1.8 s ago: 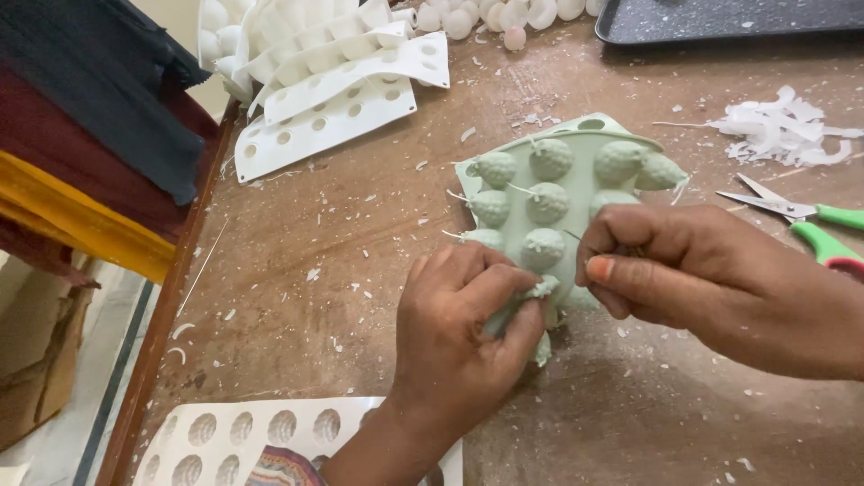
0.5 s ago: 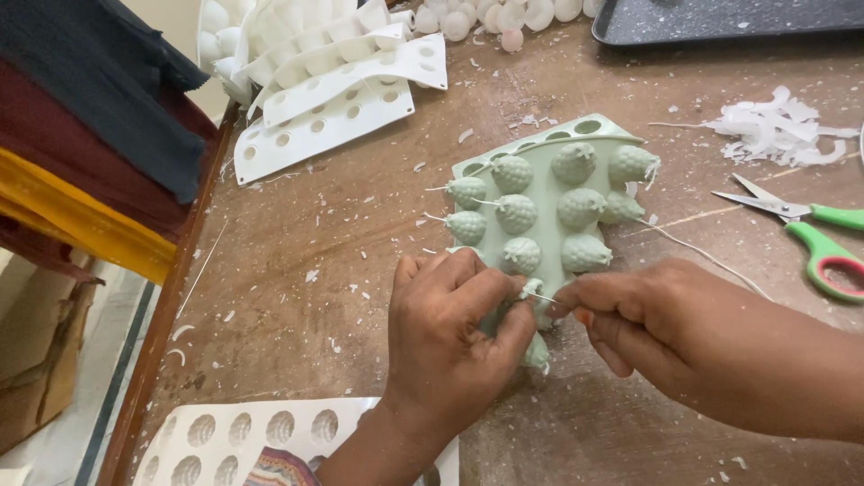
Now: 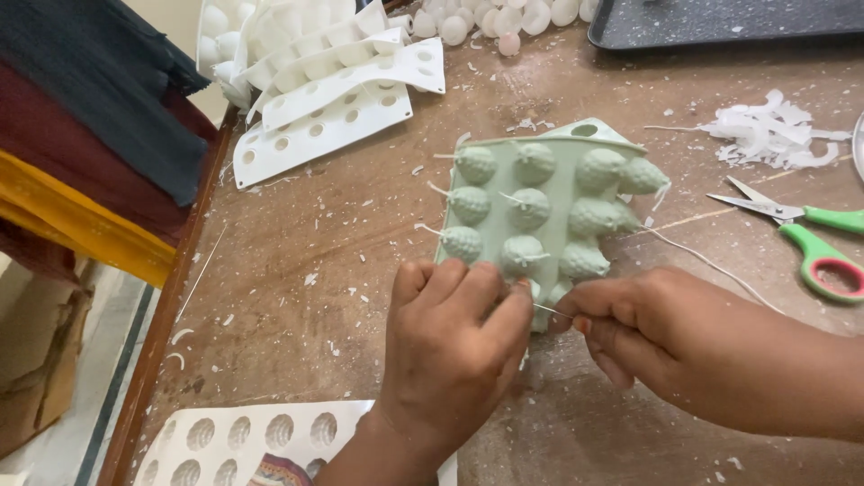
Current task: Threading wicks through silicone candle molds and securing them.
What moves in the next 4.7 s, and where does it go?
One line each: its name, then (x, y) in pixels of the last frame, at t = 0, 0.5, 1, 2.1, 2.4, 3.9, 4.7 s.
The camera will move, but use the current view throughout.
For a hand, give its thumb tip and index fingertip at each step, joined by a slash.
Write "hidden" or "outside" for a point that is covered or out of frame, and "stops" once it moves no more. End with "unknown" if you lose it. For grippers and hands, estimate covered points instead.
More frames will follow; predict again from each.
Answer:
green silicone candle mold: (540, 223) (553, 210) (556, 216) (580, 279) (580, 291) (566, 288) (553, 280)
long metal needle: (549, 309) (551, 315) (549, 320) (532, 354) (527, 365) (511, 355) (550, 292)
short white wick piece: hidden (620, 384) (608, 390) (537, 399) (535, 410) (481, 369) (500, 406)
left hand: (522, 310)/(518, 304) (530, 324)/(526, 303) (525, 325)/(527, 299) (533, 329)/(529, 334) (482, 313)/(485, 334) (494, 405)/(517, 395) (495, 292)/(514, 338)
right hand: (600, 343)/(568, 340) (548, 328)/(566, 375) (547, 330)/(553, 378) (578, 277)/(558, 267) (570, 274)/(545, 246) (570, 269)/(553, 234) (564, 286)/(548, 253)

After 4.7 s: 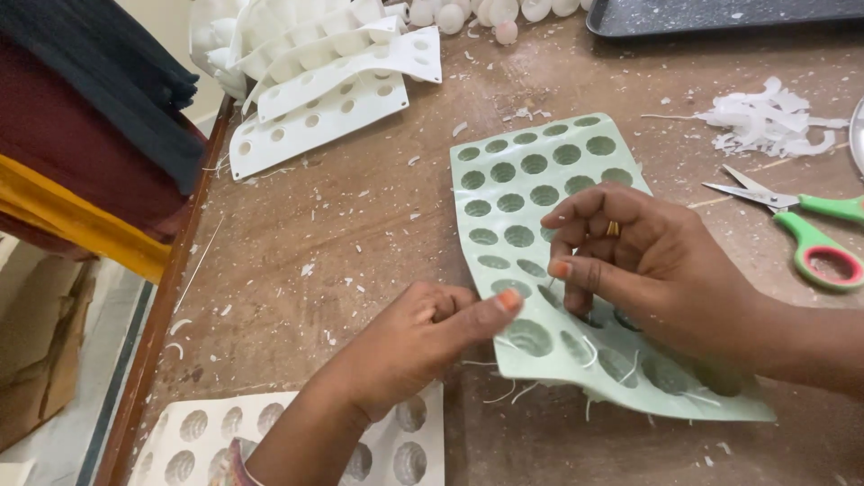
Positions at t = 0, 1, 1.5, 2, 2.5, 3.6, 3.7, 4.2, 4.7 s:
green silicone candle mold: (553, 270) (544, 260) (545, 269) (544, 268) (545, 271) (584, 266) (582, 267) (551, 269) (553, 271)
long metal needle: (551, 282) (535, 266) (561, 256) (573, 249) (577, 243) (600, 189) (601, 189) (587, 216) (584, 224)
left hand: (495, 282)/(514, 328) (511, 296)/(522, 315) (508, 308)/(517, 307) (510, 314)/(519, 306) (510, 320)/(519, 309) (527, 334)/(541, 275) (527, 329)/(545, 282) (512, 328)/(534, 310) (514, 346)/(532, 328)
right hand: (564, 276)/(549, 243) (570, 300)/(543, 295) (579, 247)/(562, 259) (567, 280)/(561, 288) (579, 242)/(572, 247) (591, 224)/(572, 213) (594, 215)/(572, 210) (588, 227)/(579, 233) (585, 240)/(579, 246)

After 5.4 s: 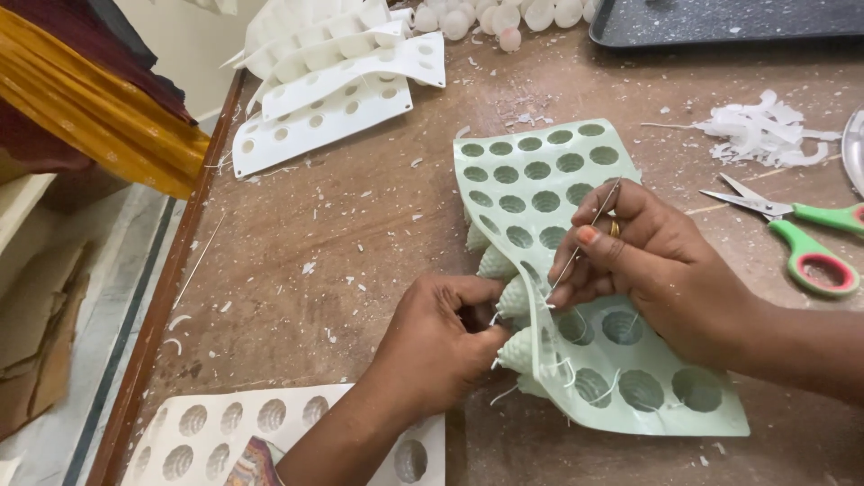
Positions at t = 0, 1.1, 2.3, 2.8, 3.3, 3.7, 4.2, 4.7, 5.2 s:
green silicone candle mold: (553, 270) (567, 276) (560, 265) (565, 271) (564, 275) (571, 280) (566, 264) (567, 252) (582, 234)
long metal needle: (587, 234) hidden hidden hidden (624, 230) (657, 246) (658, 246) hidden hidden
left hand: (502, 335)/(519, 336) (444, 283)/(455, 293) (505, 346)/(504, 350) (503, 371)/(510, 364) (482, 291)/(460, 323) (489, 312)/(499, 315) (481, 315)/(498, 292) (487, 334)/(506, 290) (475, 264)/(523, 288)
right hand: (590, 234)/(578, 231) (650, 193)/(616, 200) (609, 295)/(577, 291) (607, 301)/(579, 305) (608, 264)/(655, 263) (654, 298)/(714, 294) (661, 279)/(689, 260) (633, 316)/(627, 285) (632, 246)/(622, 258)

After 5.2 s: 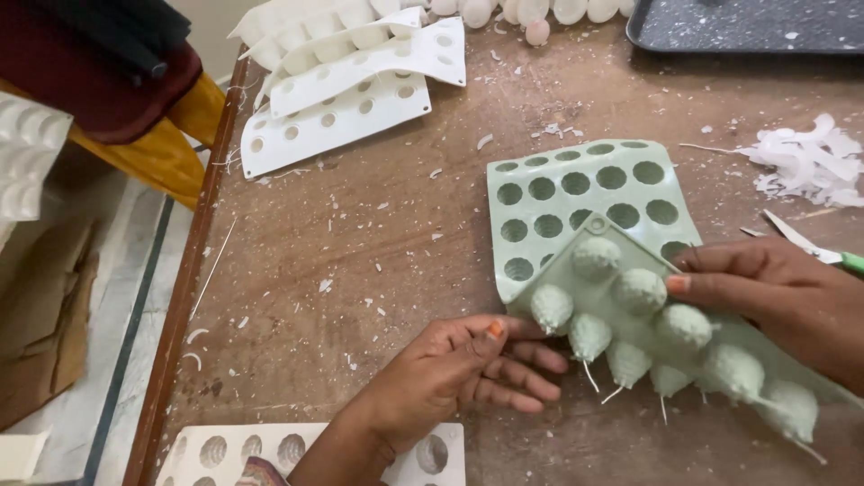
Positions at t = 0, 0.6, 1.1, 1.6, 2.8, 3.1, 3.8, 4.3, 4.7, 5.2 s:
green silicone candle mold: (614, 277) (595, 302) (600, 300) (592, 311) stops
long metal needle: hidden hidden (685, 229) (651, 301) (598, 368) (581, 356) (538, 337) (542, 363) (567, 390) (562, 378)
long white wick string: (830, 391) (830, 391) (830, 391) (830, 391) hidden hidden outside (623, 377) (609, 371) (601, 394)
left hand: (501, 320)/(550, 339) (472, 295)/(512, 351) (519, 359)/(512, 368) (500, 319)/(481, 323) (557, 389)/(571, 360) (556, 380)/(565, 367) (528, 363)/(539, 333) (542, 370)/(560, 362) (580, 416)/(574, 413) (563, 392)/(562, 400)
right hand: (667, 288)/(653, 294) (666, 389)/(646, 380) (710, 233)/(679, 224) (685, 293)/(648, 302) (647, 363)/(629, 345) (660, 324)/(647, 316) (720, 308)/(727, 304) (648, 398)/(654, 400) (591, 386)/(586, 384) (587, 440)/(548, 347)

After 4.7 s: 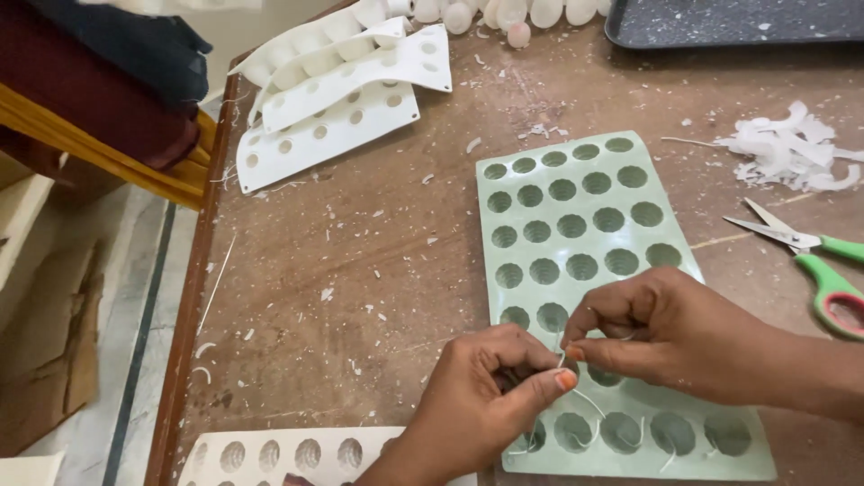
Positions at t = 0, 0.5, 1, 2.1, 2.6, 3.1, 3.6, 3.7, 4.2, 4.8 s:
long metal needle: (556, 363) (551, 352) (545, 341) (550, 360) (557, 359) (559, 360) (562, 359) (562, 359) (562, 361) (536, 329)
long white wick string: (594, 343) (589, 362) (796, 358) (785, 356) (782, 356) (783, 355) (784, 355) (784, 355) (782, 355) (772, 355)
left hand: (569, 385)/(564, 385) (551, 365)/(552, 373) (557, 366)/(557, 374) (547, 361)/(545, 334) (558, 373)/(544, 311) (564, 374)/(548, 310) (563, 377)/(550, 311) (563, 377)/(550, 311) (561, 378)/(551, 311) (544, 357)/(551, 366)
right hand: (579, 359)/(574, 358) (576, 407)/(536, 324) (574, 376)/(565, 367) (592, 330)/(582, 322) (589, 342)/(586, 327) (586, 346)/(585, 334) (585, 347)/(585, 335) (583, 348)/(587, 336) (585, 347)/(586, 335) (574, 364)/(560, 342)

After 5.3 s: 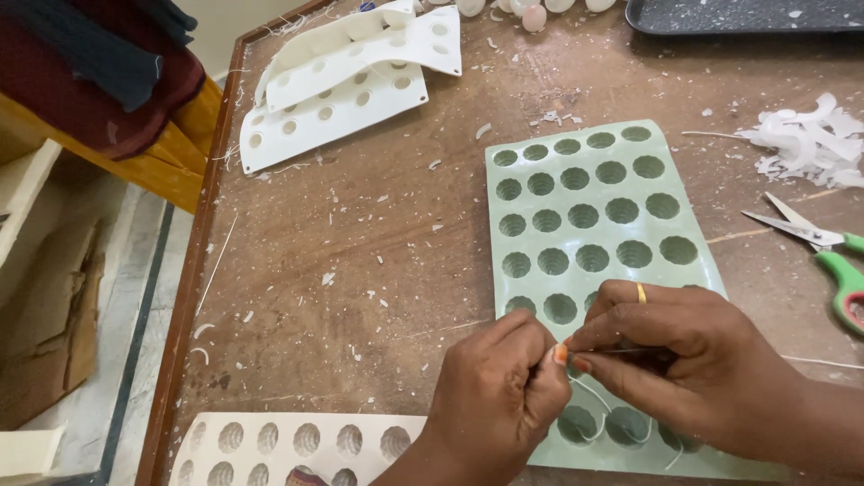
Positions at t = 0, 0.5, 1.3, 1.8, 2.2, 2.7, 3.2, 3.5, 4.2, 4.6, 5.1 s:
long white wick string: (818, 362) (829, 366) stops
left hand: (559, 358)/(540, 372) (559, 345)/(576, 345) (577, 362)/(572, 346) stops
right hand: (593, 372)/(580, 357) (611, 341)/(613, 328) (608, 327)/(608, 317) (605, 329)/(607, 320) (605, 329)/(606, 322) (605, 331)/(608, 321) (606, 330)/(613, 325) (605, 332)/(606, 330) (605, 331)/(607, 323) (600, 331)/(604, 330) (600, 336)/(597, 330)

